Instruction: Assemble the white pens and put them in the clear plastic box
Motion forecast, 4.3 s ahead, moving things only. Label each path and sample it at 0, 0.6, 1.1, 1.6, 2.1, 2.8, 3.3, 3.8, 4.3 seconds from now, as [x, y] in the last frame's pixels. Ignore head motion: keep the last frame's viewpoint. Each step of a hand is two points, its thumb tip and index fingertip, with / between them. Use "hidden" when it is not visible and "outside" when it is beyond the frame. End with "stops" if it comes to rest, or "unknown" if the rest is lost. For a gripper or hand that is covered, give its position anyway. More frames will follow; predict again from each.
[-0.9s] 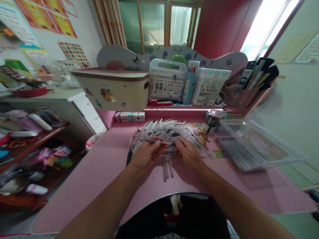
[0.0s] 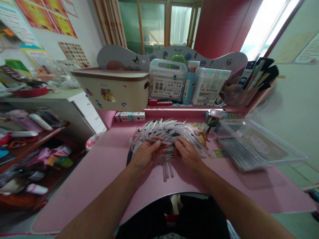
white pen: [159, 141] [158, 142] [140, 136] [137, 133] [143, 134] [149, 140] [153, 141] [153, 139] hidden
left hand: [163, 142]/[162, 140] [163, 142]/[162, 140] [142, 132]/[144, 135] [151, 133]/[149, 135] [155, 135]/[154, 137] [160, 141]/[159, 140] [160, 141]/[160, 140] [162, 142]/[162, 143] [172, 149]/[173, 156]
right hand: [174, 142]/[176, 150] [173, 142]/[177, 152] [197, 129]/[197, 128] [185, 136]/[185, 139] [188, 151]/[187, 152] [183, 143]/[182, 139] [174, 142]/[178, 142] [176, 141]/[178, 142] [187, 131]/[185, 134]

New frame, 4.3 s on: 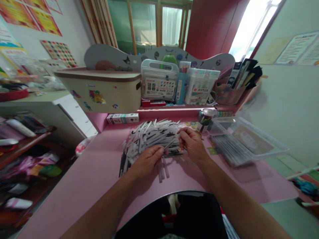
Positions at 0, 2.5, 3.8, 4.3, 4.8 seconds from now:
left hand: [166, 149]/[167, 156] [166, 156]/[169, 156] [162, 148]/[166, 149] [155, 142]/[157, 142] [153, 140]/[156, 142]
right hand: [180, 131]/[179, 134] [177, 154]/[175, 156] [228, 143]/[234, 140] [218, 129]/[224, 136] [179, 147]/[176, 149]

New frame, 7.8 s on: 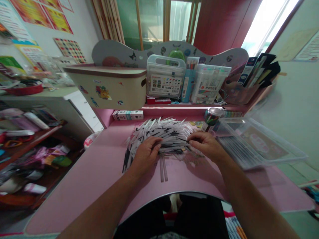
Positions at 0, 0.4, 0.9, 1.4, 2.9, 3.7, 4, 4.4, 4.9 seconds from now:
translucent white pen barrel: hidden hidden [152, 139] [142, 130] [145, 136] [145, 137] [145, 138] [144, 135] [161, 143]
left hand: [159, 145]/[164, 141] [160, 147]/[166, 146] [160, 142]/[160, 140] [149, 136]/[137, 119] [149, 137]/[140, 122] [149, 137]/[141, 122] [150, 137]/[142, 122] [148, 136]/[140, 121] [160, 146]/[166, 138]
right hand: [190, 143]/[187, 144] [190, 146]/[186, 144] [191, 140]/[183, 136] [168, 160]/[161, 160] [160, 164]/[156, 156] [158, 173]/[156, 167] [154, 178]/[154, 175] [154, 179]/[154, 180] [176, 144]/[175, 143]

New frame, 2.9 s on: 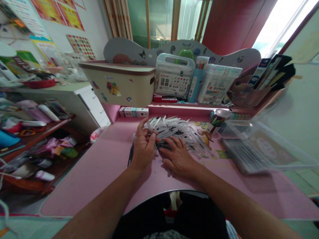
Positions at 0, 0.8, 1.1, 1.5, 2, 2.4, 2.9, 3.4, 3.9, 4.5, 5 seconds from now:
translucent white pen barrel: [151, 133] [151, 134] [151, 135] [150, 132] [166, 141] [170, 146] [170, 147] [170, 148] [171, 149] stops
left hand: [155, 134]/[147, 119] [155, 134]/[148, 119] [155, 135]/[149, 119] [154, 133]/[147, 118] [165, 144]/[171, 136] [169, 148]/[176, 144] [170, 149]/[176, 146] [169, 150]/[174, 147] stops
right hand: [163, 161]/[160, 153] [162, 170]/[160, 163] [158, 174]/[157, 171] [158, 175]/[157, 176] [181, 143]/[179, 142] [179, 146]/[178, 141] [180, 146]/[177, 144] [180, 146]/[177, 145] [180, 147]/[178, 148] [180, 144]/[182, 152] [180, 144]/[181, 152]

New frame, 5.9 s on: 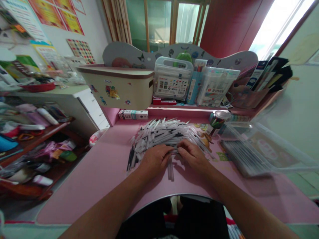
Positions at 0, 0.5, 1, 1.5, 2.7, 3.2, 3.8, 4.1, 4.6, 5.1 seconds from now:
translucent white pen barrel: [172, 152] hidden hidden hidden [170, 143] [174, 144] [176, 144] [184, 141] [214, 132] [262, 141]
left hand: [170, 154]/[175, 152] [147, 132]/[150, 129] [156, 142]/[158, 137] [155, 136]/[160, 132] [165, 144]/[164, 141] [163, 142]/[165, 142] [165, 144]/[167, 143] [166, 141]/[166, 141] [167, 143]/[168, 141] [166, 144]/[167, 142]
right hand: [178, 150]/[178, 152] [187, 146]/[189, 143] [193, 138]/[192, 137] [196, 134]/[198, 136] [189, 138]/[192, 141] [186, 143]/[187, 144] [187, 143]/[189, 145] [188, 146]/[184, 140] [205, 134]/[202, 132] [247, 131]/[256, 133]

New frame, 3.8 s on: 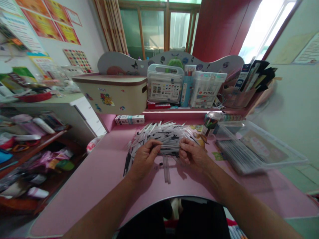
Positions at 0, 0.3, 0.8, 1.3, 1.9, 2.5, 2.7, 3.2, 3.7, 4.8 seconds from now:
translucent white pen barrel: [170, 146] [178, 143] [204, 132] [252, 139] hidden hidden hidden hidden hidden hidden
translucent white pen barrel: [168, 171] [168, 171] [168, 171] [168, 171] [168, 171] [168, 171] [168, 171] [168, 171] [168, 167] [156, 151]
left hand: [160, 147]/[162, 146] [161, 144]/[161, 144] [162, 146]/[163, 143] [161, 146]/[162, 144] [161, 148]/[162, 145] [155, 143]/[157, 142] [150, 139]/[152, 138] [150, 138]/[152, 138] [152, 141]/[155, 140] [157, 141]/[158, 144]
right hand: [181, 144]/[183, 146] [181, 148]/[178, 142] [195, 135]/[194, 133] [238, 130]/[246, 131] unknown

